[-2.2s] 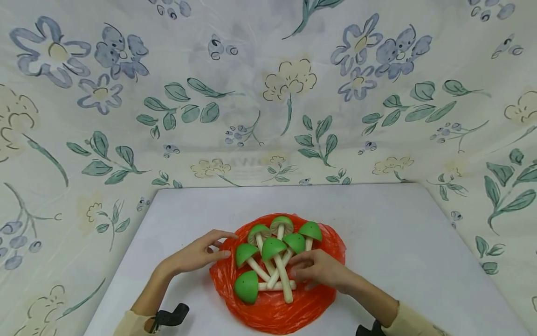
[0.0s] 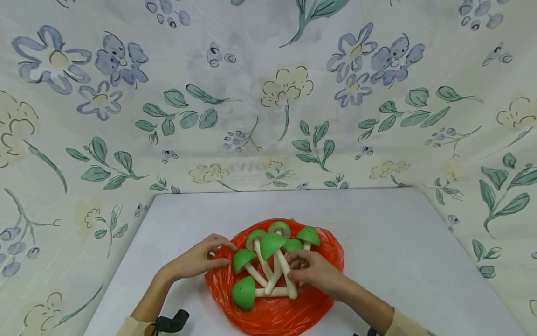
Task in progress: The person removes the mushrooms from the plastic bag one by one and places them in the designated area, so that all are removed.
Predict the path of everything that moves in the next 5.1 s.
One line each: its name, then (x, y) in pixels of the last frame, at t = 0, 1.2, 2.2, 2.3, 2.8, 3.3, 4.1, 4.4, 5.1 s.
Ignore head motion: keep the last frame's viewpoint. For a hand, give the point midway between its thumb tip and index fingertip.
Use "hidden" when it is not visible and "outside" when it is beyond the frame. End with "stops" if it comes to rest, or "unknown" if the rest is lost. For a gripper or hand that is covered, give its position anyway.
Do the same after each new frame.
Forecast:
green-capped toy mushroom: (280, 259) (338, 211) (342, 220) stops
right hand: (272, 267) (326, 218) (331, 226) (331, 226) (333, 225) (332, 221) (294, 258) stops

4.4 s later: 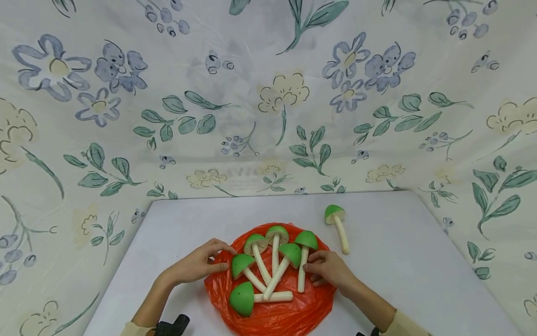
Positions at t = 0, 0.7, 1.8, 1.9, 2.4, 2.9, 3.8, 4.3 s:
green-capped toy mushroom: (304, 256) (305, 256) (324, 224) (330, 218) (354, 210) (359, 219) stops
right hand: (290, 262) (290, 262) (310, 231) (317, 225) (340, 215) (347, 224) stops

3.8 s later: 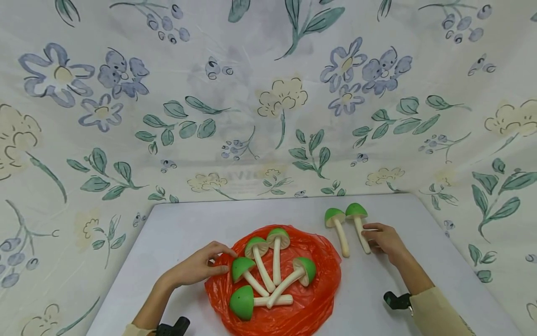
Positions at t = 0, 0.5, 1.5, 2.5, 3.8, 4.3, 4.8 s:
green-capped toy mushroom: (293, 278) (293, 278) (293, 278) (291, 278) (307, 263) (320, 252) (332, 237)
right hand: (348, 229) (348, 229) (316, 235) (274, 278) (288, 265) (300, 255) (315, 242)

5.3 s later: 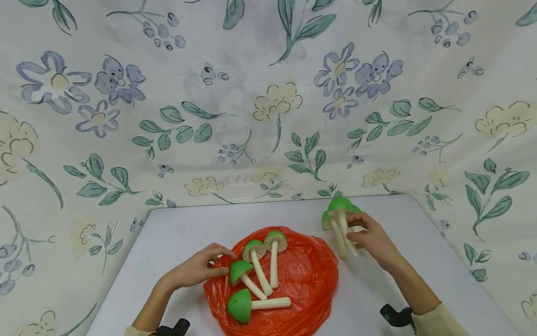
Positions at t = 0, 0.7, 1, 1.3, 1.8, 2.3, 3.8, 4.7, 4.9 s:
green-capped toy mushroom: (343, 222) (373, 211) (377, 215) (378, 220) stops
right hand: (331, 226) (359, 214) (365, 218) (366, 223) stops

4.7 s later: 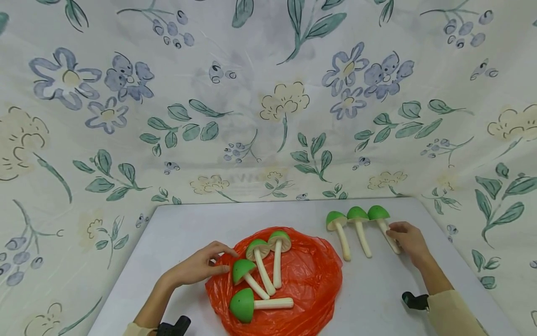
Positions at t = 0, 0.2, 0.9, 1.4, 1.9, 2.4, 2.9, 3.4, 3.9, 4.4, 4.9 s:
green-capped toy mushroom: (278, 254) (278, 254) (278, 254) (278, 254) (278, 254) (277, 255) (285, 247) (294, 234) (317, 220) (352, 209) (392, 200)
right hand: (373, 227) (372, 225) (336, 220) (295, 236) (271, 251) (263, 261) (272, 252) (286, 243) (308, 231) (342, 220) (379, 208)

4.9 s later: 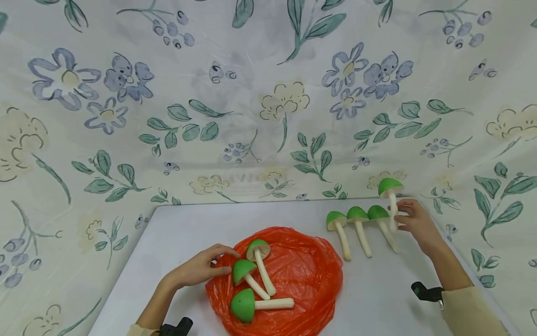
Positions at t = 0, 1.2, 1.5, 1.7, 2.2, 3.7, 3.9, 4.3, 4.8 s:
green-capped toy mushroom: (393, 200) (400, 221) stops
green-capped toy mushroom: (258, 304) (258, 304) (258, 304) (258, 304) (258, 304) (258, 304) (258, 306) (257, 307) (261, 285)
right hand: (379, 208) (391, 225) (393, 223) (393, 220) (363, 212) (260, 302) (260, 306) (261, 309) (265, 292)

